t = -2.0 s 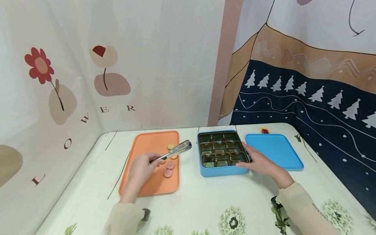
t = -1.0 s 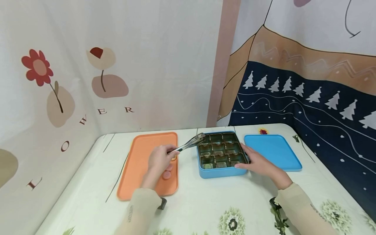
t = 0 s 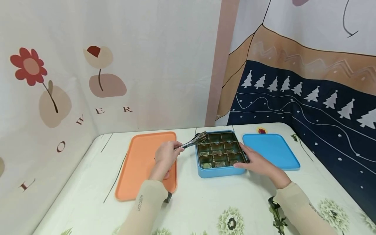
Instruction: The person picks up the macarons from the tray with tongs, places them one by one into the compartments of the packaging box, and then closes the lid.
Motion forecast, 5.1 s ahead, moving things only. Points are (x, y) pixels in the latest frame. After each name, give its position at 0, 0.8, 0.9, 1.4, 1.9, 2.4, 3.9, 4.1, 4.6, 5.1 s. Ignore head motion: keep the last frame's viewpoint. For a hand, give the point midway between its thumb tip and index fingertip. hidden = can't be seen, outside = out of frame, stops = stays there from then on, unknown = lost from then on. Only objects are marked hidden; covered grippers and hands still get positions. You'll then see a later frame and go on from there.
metal tongs: (191, 143) (184, 144) (182, 144) (172, 145) (154, 153) (146, 161) (145, 170) stops
left hand: (179, 148) (173, 150) (171, 150) (160, 152) (140, 163) (131, 171) (128, 180) stops

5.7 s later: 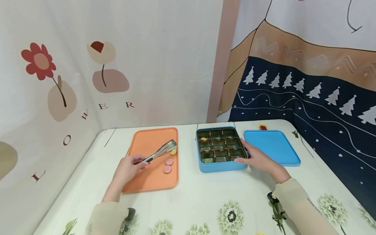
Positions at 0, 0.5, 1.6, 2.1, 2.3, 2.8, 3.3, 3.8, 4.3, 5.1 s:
metal tongs: (157, 153) (169, 150) (189, 150) (200, 153) (203, 154) (206, 156) (206, 156) (201, 152) (193, 153) (178, 157)
yellow macaron: (172, 145) (183, 142) (204, 143) (215, 147) (219, 148) (221, 152) (220, 160) stops
left hand: (142, 163) (153, 158) (174, 158) (184, 160) (186, 161) (190, 162) (189, 161) (186, 158) (178, 159) (166, 165)

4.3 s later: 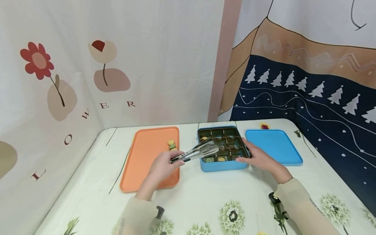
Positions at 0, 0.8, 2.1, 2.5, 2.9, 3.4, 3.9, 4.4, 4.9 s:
metal tongs: (194, 153) (179, 157) (153, 167) (150, 172) (150, 176) (151, 177) (151, 177) (153, 175) (154, 172)
left hand: (179, 159) (167, 164) (138, 174) (135, 179) (136, 184) (135, 186) (136, 185) (137, 183) (138, 181)

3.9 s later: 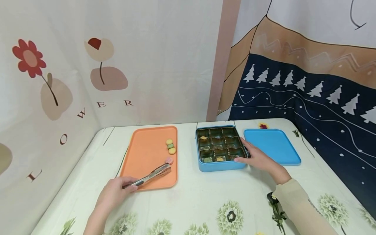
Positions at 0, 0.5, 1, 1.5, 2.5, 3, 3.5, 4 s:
metal tongs: (149, 177) (150, 175) (151, 172) (153, 167) (172, 151) (189, 145) (199, 145) (203, 145)
pink macaron: (166, 168) (167, 166) (168, 162) (170, 158) (189, 143) (204, 138) (214, 138) (217, 139)
left hand: (133, 185) (135, 184) (135, 181) (138, 175) (156, 159) (172, 153) (185, 150) (189, 149)

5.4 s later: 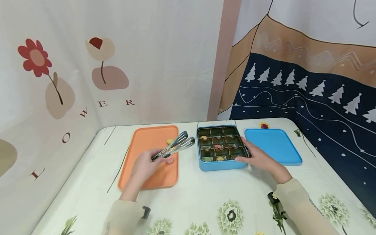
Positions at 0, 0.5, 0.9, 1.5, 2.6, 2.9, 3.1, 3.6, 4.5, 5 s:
metal tongs: (173, 148) (166, 153) (161, 157) (157, 161) (155, 167) (155, 167) (155, 167) (155, 166) (161, 157) (169, 149)
pink macaron: (169, 161) (169, 161) (169, 161) (169, 161) (169, 161) (171, 158) (171, 158) (170, 156) (176, 148) (185, 141)
left hand: (161, 155) (152, 160) (147, 164) (142, 168) (141, 176) (140, 177) (140, 177) (140, 175) (146, 165) (155, 157)

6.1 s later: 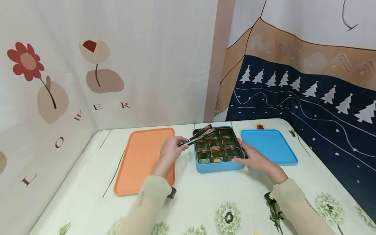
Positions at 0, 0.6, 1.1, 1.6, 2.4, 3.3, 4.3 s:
metal tongs: (197, 137) (200, 137) (193, 139) (158, 149) (146, 162) (145, 167) (144, 163)
pink macaron: (210, 131) (213, 140) stops
left hand: (183, 144) (188, 143) (177, 148) (143, 158) (128, 170) (127, 172) (126, 169)

